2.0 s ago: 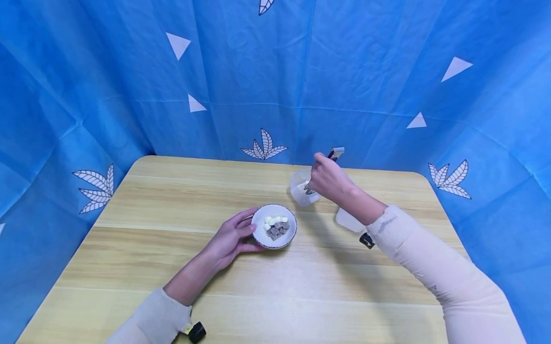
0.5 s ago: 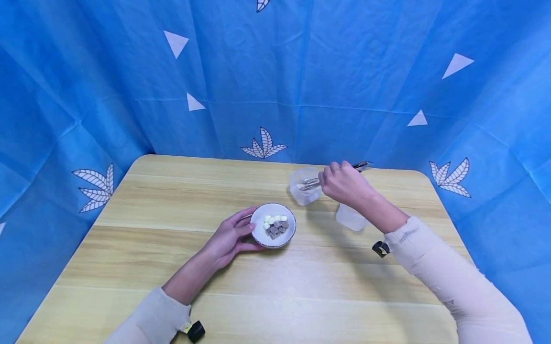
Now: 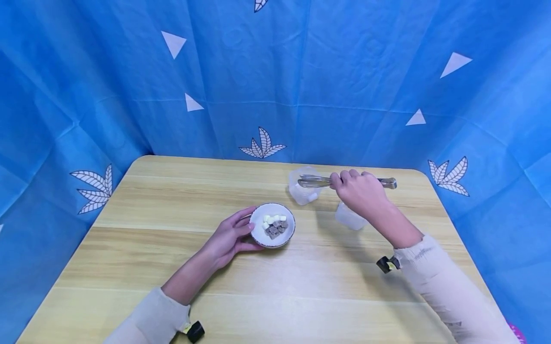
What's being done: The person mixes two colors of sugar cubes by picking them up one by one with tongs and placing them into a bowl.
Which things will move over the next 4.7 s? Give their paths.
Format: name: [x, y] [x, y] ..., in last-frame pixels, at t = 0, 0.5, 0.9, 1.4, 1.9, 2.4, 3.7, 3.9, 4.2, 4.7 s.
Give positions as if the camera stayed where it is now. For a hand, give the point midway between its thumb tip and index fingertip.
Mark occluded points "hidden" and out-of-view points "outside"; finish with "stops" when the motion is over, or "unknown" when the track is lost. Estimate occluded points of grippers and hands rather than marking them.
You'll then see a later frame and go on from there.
metal tongs: [346, 182] [339, 196] [330, 205] [324, 210] [334, 197] [349, 170] [322, 163] [321, 165] [322, 166] [324, 167]
right hand: [335, 181] [325, 195] [314, 205] [309, 210] [317, 197] [329, 171] [315, 167] stops

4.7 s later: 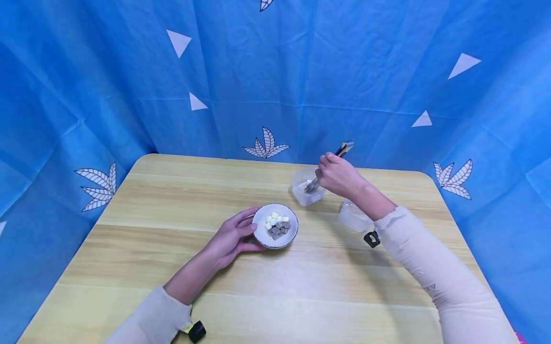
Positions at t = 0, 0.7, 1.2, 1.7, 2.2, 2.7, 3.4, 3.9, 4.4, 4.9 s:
metal tongs: [328, 168] [349, 173] [333, 195] [325, 203] [334, 195] [352, 177] [335, 170] [332, 169] [330, 168] [333, 171]
right hand: [321, 171] [336, 171] [317, 197] [309, 206] [317, 195] [334, 174] [325, 168] [322, 167] [321, 168] [326, 173]

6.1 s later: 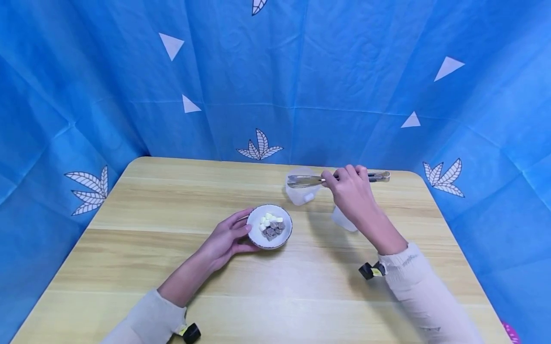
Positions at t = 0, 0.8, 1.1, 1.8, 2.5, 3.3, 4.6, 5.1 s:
metal tongs: [337, 179] [322, 202] [319, 204] [320, 206] [334, 186] [338, 154] [322, 161] [322, 164]
right hand: [322, 179] [305, 205] [302, 208] [303, 208] [319, 189] [325, 162] [317, 172] [315, 178]

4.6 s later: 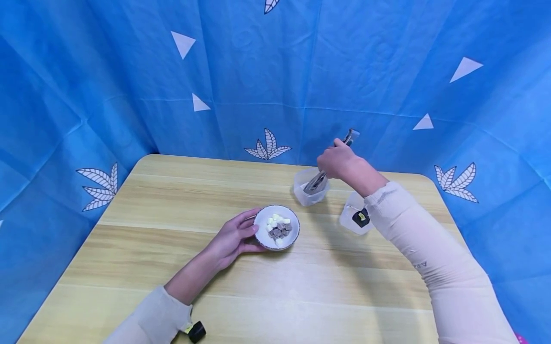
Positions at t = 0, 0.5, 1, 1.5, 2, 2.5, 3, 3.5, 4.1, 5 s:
metal tongs: [331, 162] [331, 165] [330, 167] [327, 165] [332, 164] [344, 168] [350, 175] [340, 190] [332, 199] [345, 186]
white sugar cube: hidden hidden hidden hidden hidden hidden hidden [291, 208] [284, 238] [284, 238]
right hand: [326, 173] [324, 180] [323, 181] [320, 179] [325, 176] [331, 177] [334, 179] [323, 195] [318, 208] [329, 188]

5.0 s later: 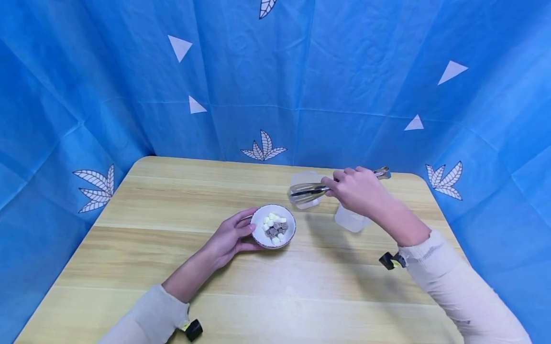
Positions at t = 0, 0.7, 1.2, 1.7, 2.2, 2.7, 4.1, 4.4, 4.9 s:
metal tongs: [339, 184] [345, 172] [331, 167] [323, 170] [323, 169] [333, 170] [328, 202] [324, 210] [323, 214]
right hand: [323, 187] [334, 180] [321, 172] [314, 175] [316, 176] [322, 177] [316, 204] [311, 212] [310, 215]

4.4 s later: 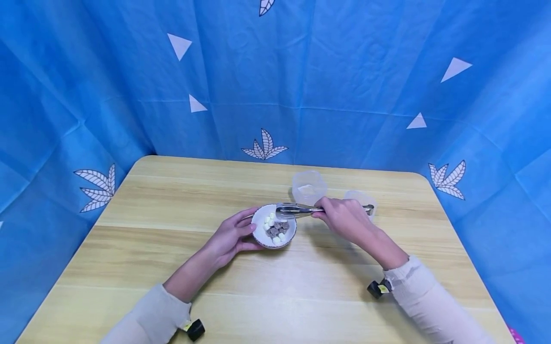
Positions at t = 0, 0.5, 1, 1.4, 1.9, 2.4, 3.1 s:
metal tongs: [325, 210] [324, 214] [344, 222] [354, 229] [362, 244] [364, 246] hidden
right hand: [312, 212] [311, 215] [330, 221] [343, 230] [352, 243] [354, 248] unknown

